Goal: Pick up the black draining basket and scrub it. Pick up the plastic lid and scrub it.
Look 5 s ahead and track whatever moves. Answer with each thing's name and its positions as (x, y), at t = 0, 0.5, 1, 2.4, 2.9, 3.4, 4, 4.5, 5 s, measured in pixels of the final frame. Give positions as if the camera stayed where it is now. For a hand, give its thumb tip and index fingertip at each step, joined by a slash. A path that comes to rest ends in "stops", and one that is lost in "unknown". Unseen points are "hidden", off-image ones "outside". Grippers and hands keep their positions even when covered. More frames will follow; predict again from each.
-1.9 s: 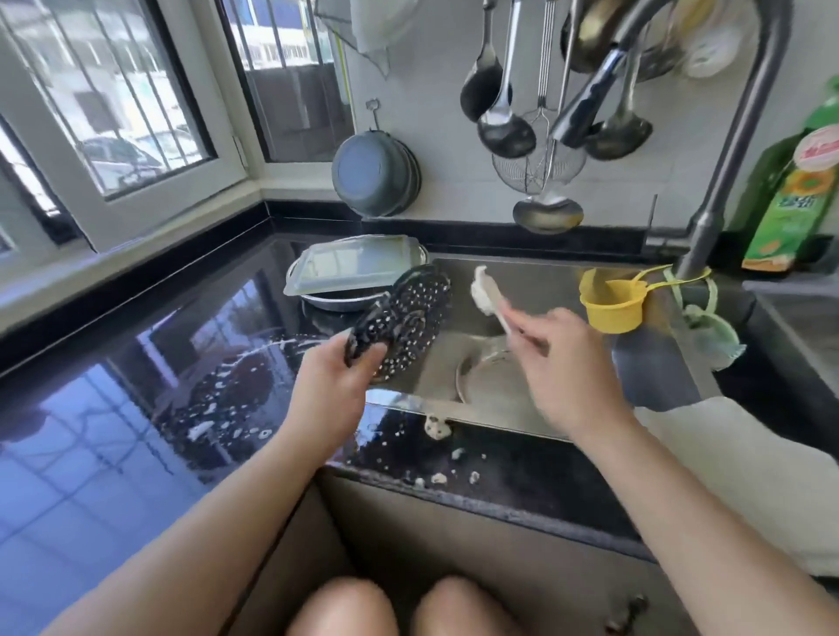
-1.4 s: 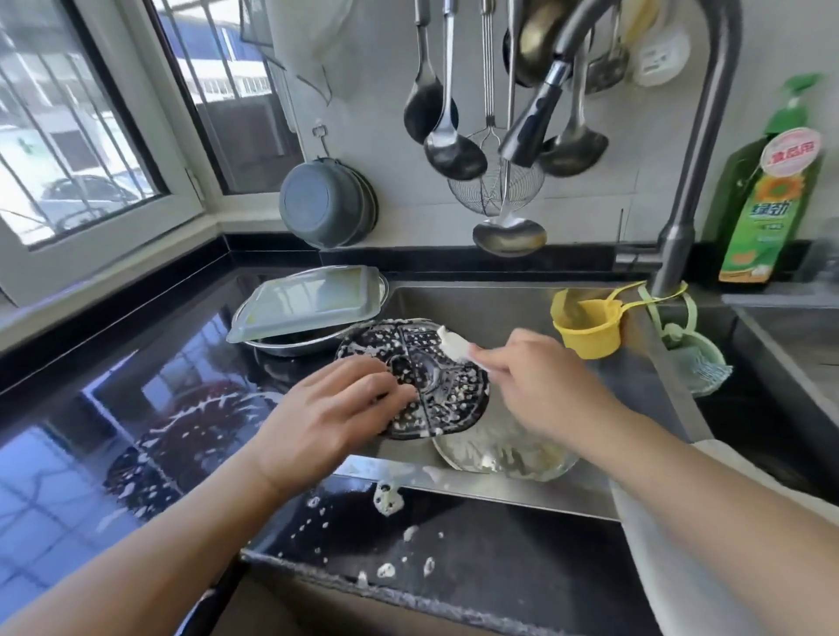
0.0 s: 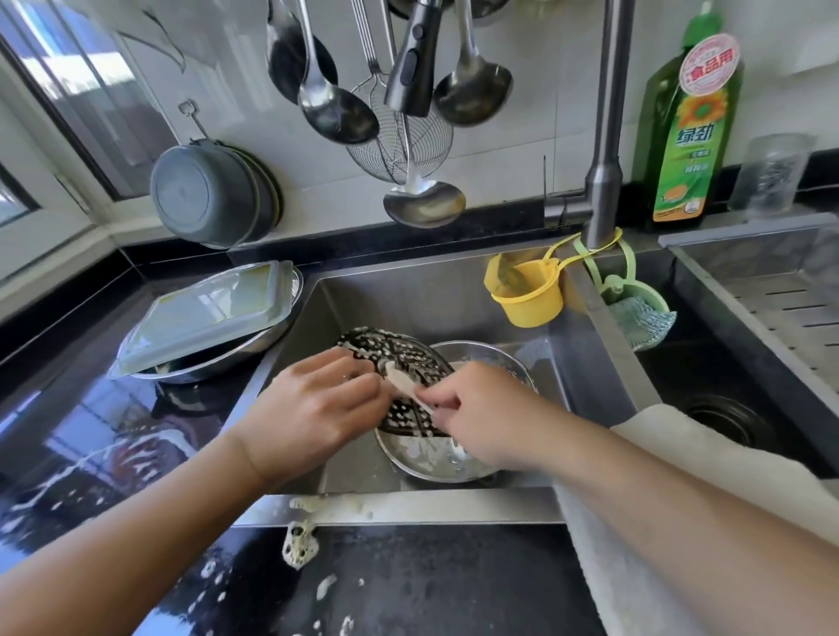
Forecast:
black perforated draining basket: (397, 380) (409, 378) (390, 394) (330, 372) (338, 371) (442, 422) (461, 430) stops
small white scrub brush: (409, 387) (416, 380) (434, 358) (398, 399) (419, 372) (469, 327) (457, 356) (392, 345) (411, 327)
left hand: (382, 392)/(387, 391) (393, 392)/(395, 397) (342, 404)/(364, 392) (281, 396)/(302, 372) (286, 397)/(309, 372) (420, 423)/(421, 420) (358, 385)/(363, 395) (178, 347)/(190, 348) (187, 314)/(183, 317)
right hand: (435, 406)/(409, 399) (448, 403)/(430, 397) (456, 376)/(426, 357) (440, 404)/(401, 390) (453, 387)/(415, 369) (494, 343)/(471, 317) (478, 374)/(458, 349) (419, 360)/(391, 339) (432, 352)/(412, 322)

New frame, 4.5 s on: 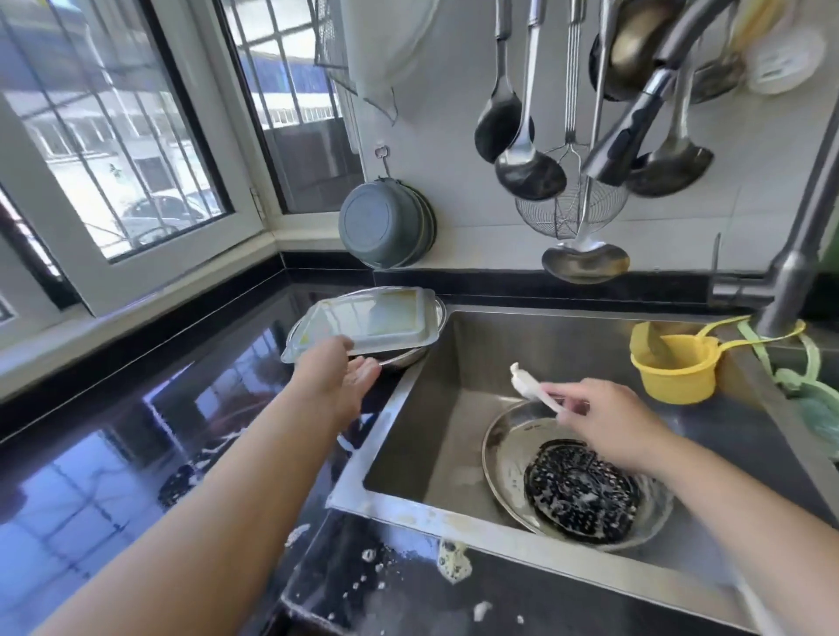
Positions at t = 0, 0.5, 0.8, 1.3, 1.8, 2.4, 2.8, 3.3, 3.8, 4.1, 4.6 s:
small white scrub brush: (535, 389) (554, 376) (605, 331) (592, 334) (552, 340) (485, 289) (348, 322) (327, 381) (319, 409) (368, 450) (360, 430)
translucent rectangular plastic lid: (364, 323) (362, 314) (369, 300) (546, 405) (557, 431) (506, 386) (407, 403) (374, 383) (403, 384) (438, 395) (420, 391)
left hand: (356, 349)/(359, 351) (358, 322)/(349, 323) (352, 300)/(339, 303) (519, 372)/(515, 366) (545, 400)/(538, 383) (497, 353)/(489, 318) (395, 397)/(379, 344) (364, 433)/(360, 387) (285, 383)/(366, 358) (321, 396)/(391, 385) (292, 384)/(378, 356)
right hand: (561, 411)/(535, 383) (573, 406)/(556, 371) (619, 361)/(606, 328) (614, 365)/(606, 311) (581, 369)/(561, 324) (516, 314)/(483, 265) (390, 350)/(341, 315) (366, 406)/(321, 362) (366, 425)/(315, 390) (414, 463)/(364, 424) (418, 457)/(358, 404)

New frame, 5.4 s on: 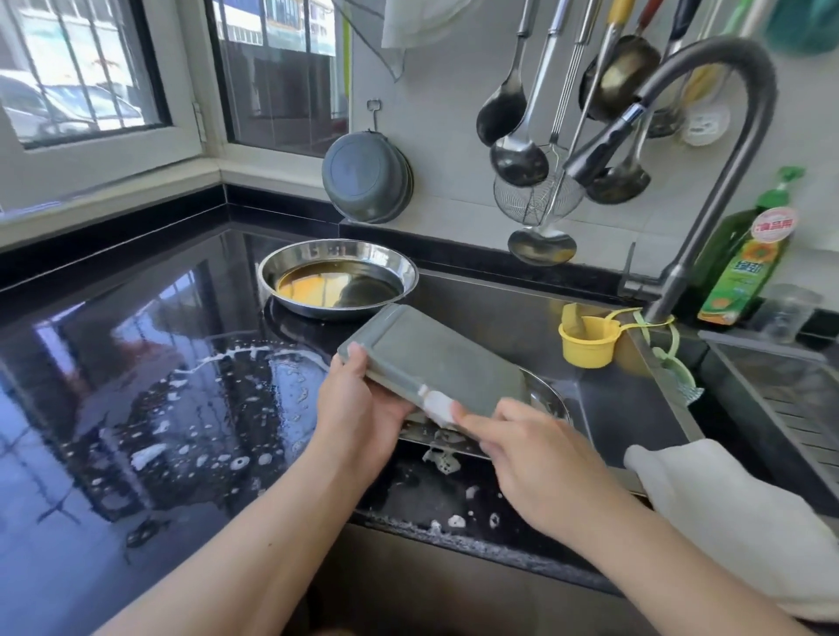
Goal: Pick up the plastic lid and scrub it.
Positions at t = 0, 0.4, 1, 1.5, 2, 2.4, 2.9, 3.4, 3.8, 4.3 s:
small white scrub brush: (443, 409) (412, 381) (482, 410) (505, 415) (452, 385) (391, 291) (422, 209) (435, 208) (427, 218) (472, 210)
translucent rectangular plastic lid: (437, 362) (450, 355) (425, 345) (419, 345) (458, 339) (430, 346) (420, 327) (435, 343) (438, 351) (416, 345)
left hand: (358, 347)/(388, 336) (364, 347)/(397, 334) (327, 337)/(349, 325) (328, 337)/(346, 325) (387, 329)/(423, 332) (394, 297)/(403, 295) (338, 242)/(358, 257) (334, 243)/(365, 256) (334, 248)/(366, 258) (311, 246)/(341, 253)
right hand: (483, 429)/(444, 388) (457, 398)/(428, 370) (547, 454)/(494, 408) (571, 468)/(516, 415) (495, 431)/(454, 379) (440, 313)/(395, 281) (473, 206)/(430, 200) (488, 176)/(451, 200) (499, 219)/(441, 212) (513, 201)/(501, 217)

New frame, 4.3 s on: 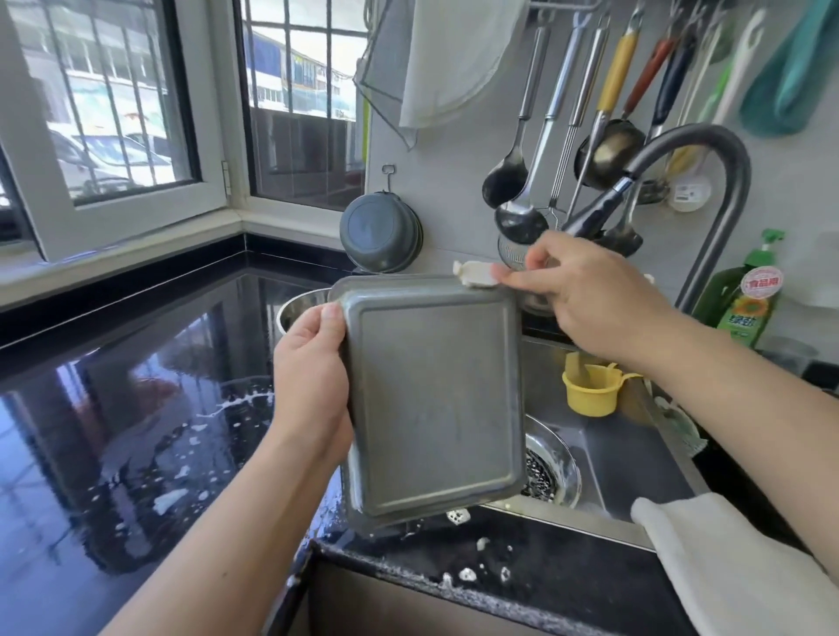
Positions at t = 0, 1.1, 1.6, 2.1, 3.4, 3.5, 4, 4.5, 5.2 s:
small white scrub brush: (481, 274) (515, 298) (530, 329) (527, 338) (501, 280) (516, 330) (508, 293) (555, 381) (371, 339)
translucent rectangular plastic lid: (430, 397) (434, 392) (423, 385) (440, 407) (439, 407) (426, 392) (438, 394) (408, 390) (408, 437)
left hand: (338, 305)/(365, 312) (330, 317)/(357, 318) (315, 333)/(336, 322) (337, 333)/(361, 324) (339, 327)/(363, 327) (323, 327)/(347, 323) (330, 324)/(357, 319) (323, 367)/(332, 355) (359, 414)/(353, 387)
right hand: (518, 269)/(507, 280) (541, 331)/(521, 290) (551, 373)/(538, 325) (559, 365)/(533, 327) (538, 321)/(508, 277) (549, 370)/(524, 327) (543, 334)/(518, 290) (584, 413)/(563, 364) (409, 365)/(369, 330)

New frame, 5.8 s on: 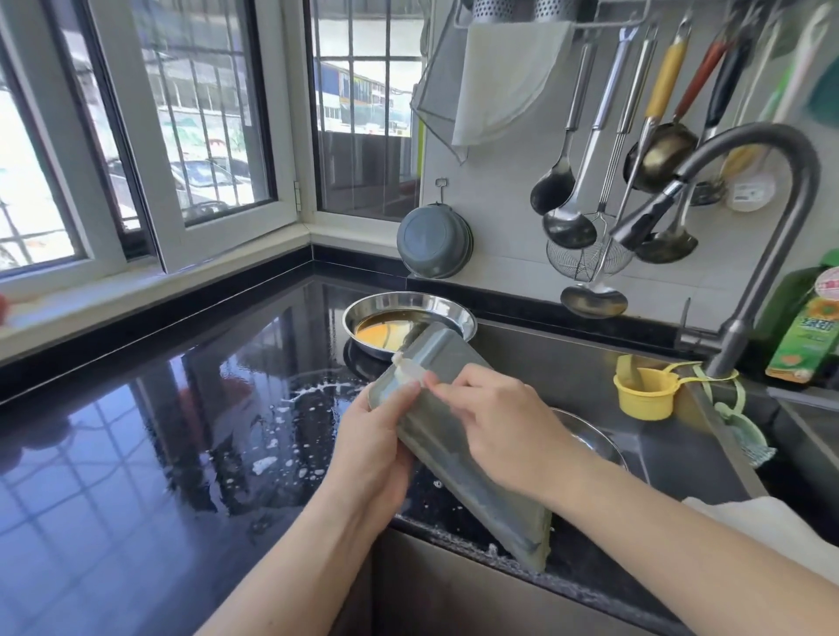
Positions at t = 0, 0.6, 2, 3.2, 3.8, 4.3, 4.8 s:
small white scrub brush: (412, 374) (471, 292) (456, 294) (480, 332) (495, 354) (481, 373) (457, 277)
translucent rectangular plastic lid: (461, 443) (444, 403) (445, 403) (389, 385) (423, 428) (452, 413) (447, 372)
left hand: (425, 389)/(427, 374) (408, 382)/(387, 354) (403, 381)/(390, 351) (333, 363)/(332, 364) (341, 392)/(357, 390) (379, 416)/(403, 406) (396, 364)/(422, 380)
right hand: (457, 399)/(416, 364) (498, 318)/(473, 285) (489, 330)/(461, 276) (510, 357)/(485, 315) (524, 376)/(497, 337) (508, 396)/(483, 356) (483, 306)/(459, 258)

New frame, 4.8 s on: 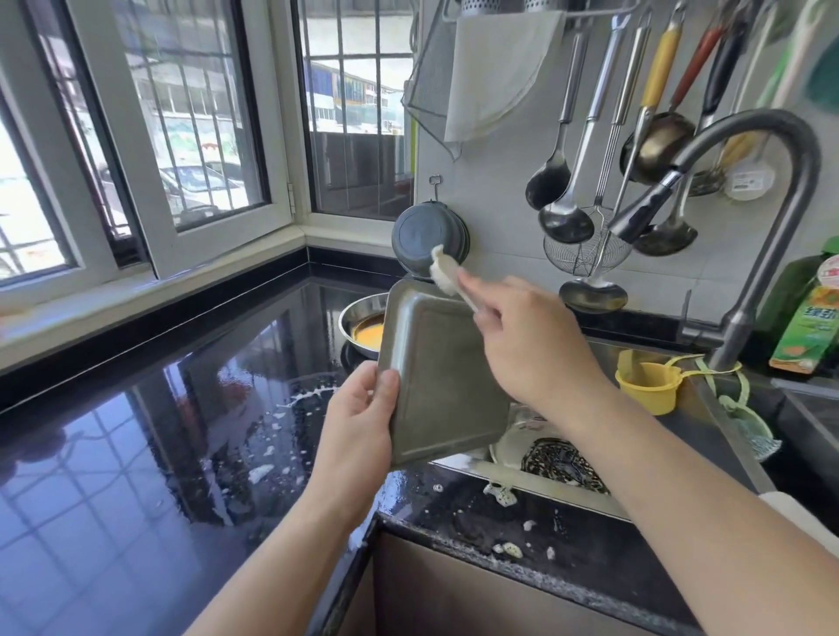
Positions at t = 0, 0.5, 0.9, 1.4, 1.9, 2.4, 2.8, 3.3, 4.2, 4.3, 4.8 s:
small white scrub brush: (451, 277) (443, 281) (440, 304) (446, 310) (418, 363) (384, 430) (408, 421) (396, 453) (408, 466) (447, 448) (407, 470)
translucent rectangular plastic lid: (443, 374) (457, 373) (451, 372) (440, 377) (464, 420) (442, 429) (437, 424) (427, 416) (417, 414) stops
left hand: (391, 367)/(417, 384) (396, 361)/(400, 397) (381, 357)/(387, 394) (370, 357)/(390, 385) (382, 400)/(410, 403) (368, 418)/(392, 417) (368, 417)/(392, 414) (363, 416)/(386, 411) (356, 421)/(379, 408) (357, 422)/(383, 405) (390, 434)/(386, 411)
right hand: (478, 305)/(453, 257) (473, 321)/(446, 274) (470, 345)/(443, 293) (478, 345)/(446, 295) (458, 377)/(418, 351) (415, 445)/(383, 427) (436, 422)/(421, 419) (418, 472)/(404, 465) (436, 509)/(411, 471) (472, 485)/(449, 445) (436, 516)/(410, 470)

